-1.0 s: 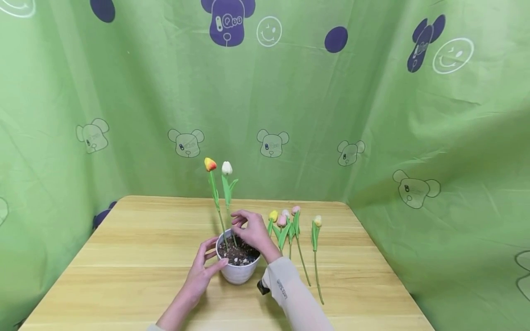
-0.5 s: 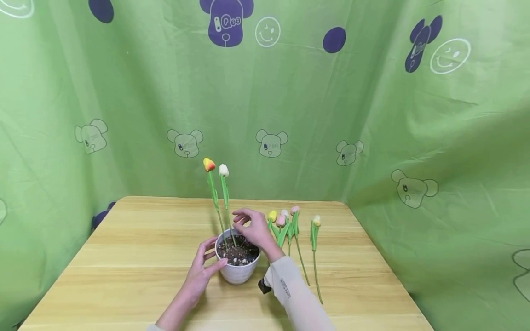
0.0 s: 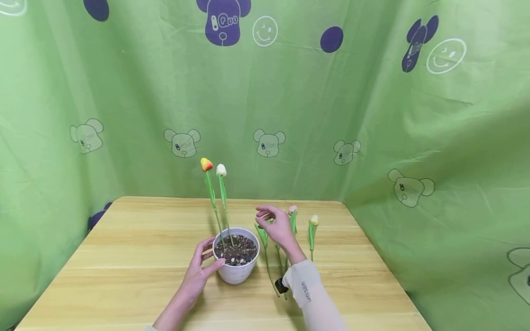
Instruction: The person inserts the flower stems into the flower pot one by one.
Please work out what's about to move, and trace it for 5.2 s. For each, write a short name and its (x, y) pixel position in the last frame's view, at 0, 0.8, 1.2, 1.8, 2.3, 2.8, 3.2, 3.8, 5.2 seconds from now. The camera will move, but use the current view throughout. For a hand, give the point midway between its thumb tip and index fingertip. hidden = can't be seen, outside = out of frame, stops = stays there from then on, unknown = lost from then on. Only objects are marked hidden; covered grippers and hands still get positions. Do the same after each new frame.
cream tulip: (312, 250) (312, 250) (312, 250) (312, 253) (310, 253) (314, 252) (314, 243) (311, 223) (273, 193)
right hand: (270, 213) (316, 224) (328, 240) (325, 253) (323, 257) (328, 252) (327, 244) (321, 229) (281, 203)

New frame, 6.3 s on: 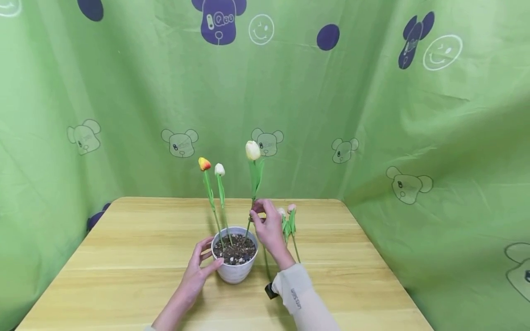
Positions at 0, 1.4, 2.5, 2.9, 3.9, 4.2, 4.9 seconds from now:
cream tulip: (253, 196) (250, 207) (251, 203) stops
right hand: (265, 208) (260, 223) (261, 219) (264, 219) (264, 219) (269, 218) (309, 226)

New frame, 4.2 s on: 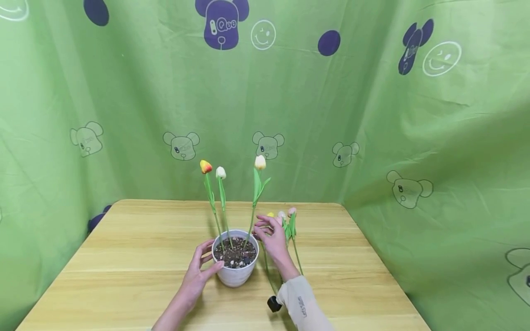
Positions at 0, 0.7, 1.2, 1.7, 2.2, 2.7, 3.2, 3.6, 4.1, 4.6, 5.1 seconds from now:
pink tulip: (294, 241) (294, 241) (294, 241) (294, 241) (293, 243) (296, 244) (300, 244) (298, 236) (299, 226) (293, 213) (289, 205)
right hand: (269, 221) (310, 229) (318, 245) (312, 249) (307, 253) (309, 252) (312, 248) (310, 242) (308, 233) (301, 226) (295, 219)

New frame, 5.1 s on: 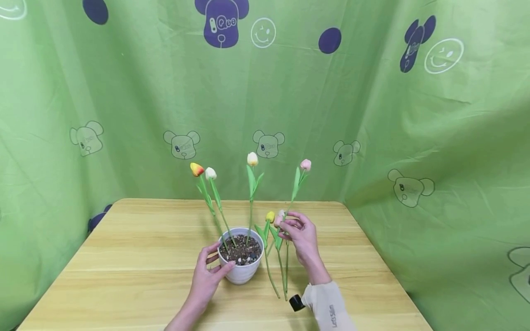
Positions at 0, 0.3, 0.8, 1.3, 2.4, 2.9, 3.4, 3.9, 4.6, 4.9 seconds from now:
pink tulip: (290, 204) (287, 201) (283, 200) (279, 200) (274, 206) (272, 205) (269, 207) (263, 210) (266, 207) (267, 207)
right hand: (295, 218) (291, 216) (286, 216) (282, 218) (276, 227) (274, 223) (272, 223) (270, 227) (271, 222) (273, 219)

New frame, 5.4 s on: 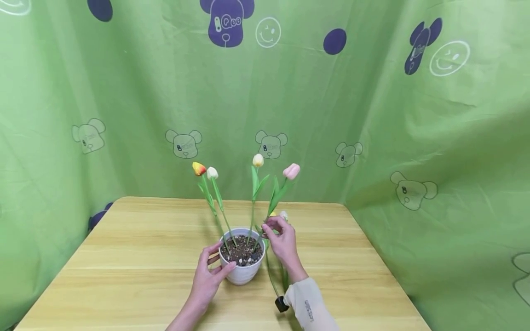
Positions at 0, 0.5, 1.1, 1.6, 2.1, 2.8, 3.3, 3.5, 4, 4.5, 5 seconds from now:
pale pink-white tulip: (285, 217) (285, 217) (285, 217) (285, 217) (285, 217) (285, 217) (285, 217) (289, 251) (290, 250) (293, 252) (297, 253)
right hand: (276, 222) (276, 223) (277, 222) (276, 222) (286, 220) (308, 234) (303, 244) (301, 244) (302, 248) stops

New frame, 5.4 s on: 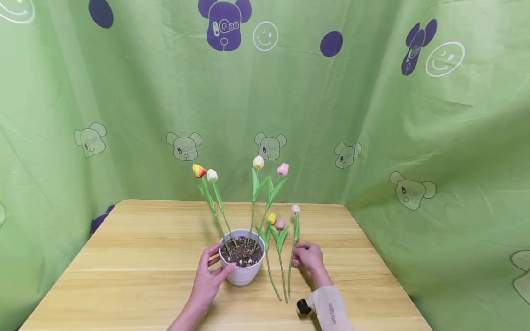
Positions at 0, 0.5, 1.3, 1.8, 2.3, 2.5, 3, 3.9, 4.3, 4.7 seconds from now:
pale pink-white tulip: (294, 246) (300, 231) (301, 214) (293, 209) (278, 213) (275, 214) (271, 214) (258, 210) (252, 210) (252, 213)
right hand: (305, 247) (310, 233) (309, 215) (300, 211) (286, 215) (282, 217) (277, 219) (266, 219) (263, 219) (261, 224)

